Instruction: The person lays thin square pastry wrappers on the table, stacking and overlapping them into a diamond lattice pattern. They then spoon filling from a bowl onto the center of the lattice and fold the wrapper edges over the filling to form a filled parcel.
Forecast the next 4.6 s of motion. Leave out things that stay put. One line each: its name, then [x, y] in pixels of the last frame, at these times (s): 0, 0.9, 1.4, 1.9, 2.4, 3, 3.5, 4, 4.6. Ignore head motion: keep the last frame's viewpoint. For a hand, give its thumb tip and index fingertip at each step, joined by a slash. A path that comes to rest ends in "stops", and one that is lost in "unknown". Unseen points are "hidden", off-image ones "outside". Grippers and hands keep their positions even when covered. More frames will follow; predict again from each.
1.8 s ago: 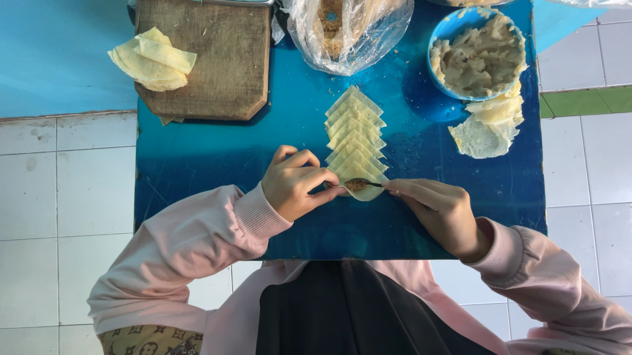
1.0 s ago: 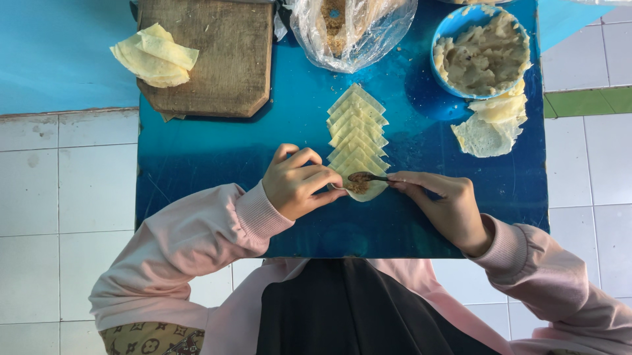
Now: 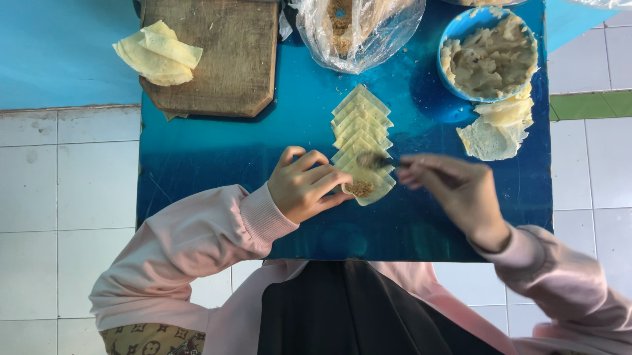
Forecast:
small dark spoon: [380, 161] [347, 51] stops
thin yellow pastry wrapper: [366, 185] [367, 169] [368, 161] [355, 161] [351, 163] [352, 165] [354, 164] [355, 164] [360, 164]
left hand: [351, 196]/[346, 181] [355, 177]/[353, 167] [355, 176]/[357, 160] [346, 177]/[344, 164] [342, 186]/[342, 165] [341, 186]/[342, 167] [343, 186]/[343, 166] [344, 183]/[347, 165] [349, 182]/[352, 165]
right hand: [416, 171]/[405, 158] [392, 171]/[386, 160] [392, 170]/[389, 158] [369, 175]/[361, 158] [365, 175]/[360, 156] [380, 180]/[362, 167] [382, 180]/[362, 165] [385, 180]/[365, 164] [387, 178]/[368, 163]

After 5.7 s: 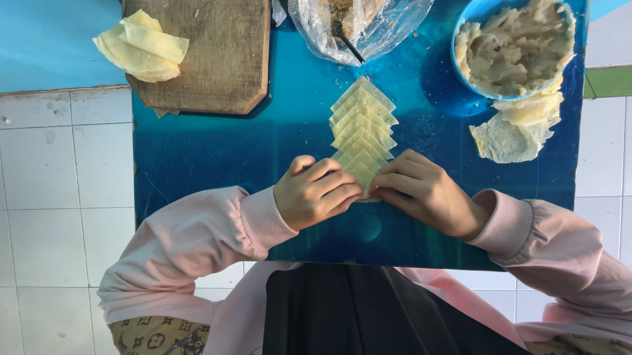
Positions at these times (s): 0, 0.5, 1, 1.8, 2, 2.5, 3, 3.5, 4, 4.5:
thin yellow pastry wrapper: [364, 189] [362, 191] [358, 192] [354, 194] [353, 196] [350, 193] [354, 192] [348, 188] stops
left hand: [357, 193]/[356, 188] [354, 203]/[345, 193] [347, 200]/[343, 192] [341, 204]/[340, 195] [343, 204]/[340, 195] [343, 200]/[327, 194] [344, 197]/[338, 193] [337, 195]/[331, 189] [333, 191]/[325, 189] [338, 190]/[323, 183]
right hand: [378, 198]/[374, 187] [380, 198]/[372, 188] [371, 204]/[368, 189] [384, 209]/[364, 193] [380, 209]/[361, 196] [368, 200]/[362, 189] [370, 195]/[367, 188] [372, 208]/[360, 193] [363, 188]/[360, 181] [356, 182]/[362, 177]

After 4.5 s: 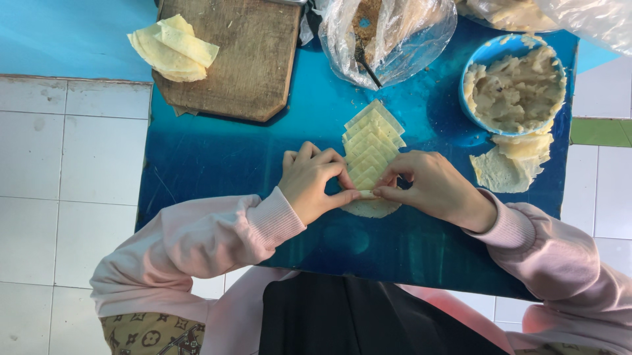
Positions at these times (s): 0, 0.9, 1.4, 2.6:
thin yellow pastry wrapper: [366, 193] [371, 183] [368, 176] [373, 166]
left hand: [358, 199]/[343, 191] [366, 188]/[359, 184] [361, 182]/[356, 179] [366, 168]/[365, 161]
right hand: [377, 192]/[381, 189] [381, 194]/[378, 182] [378, 187]/[376, 175] [386, 178]/[378, 162]

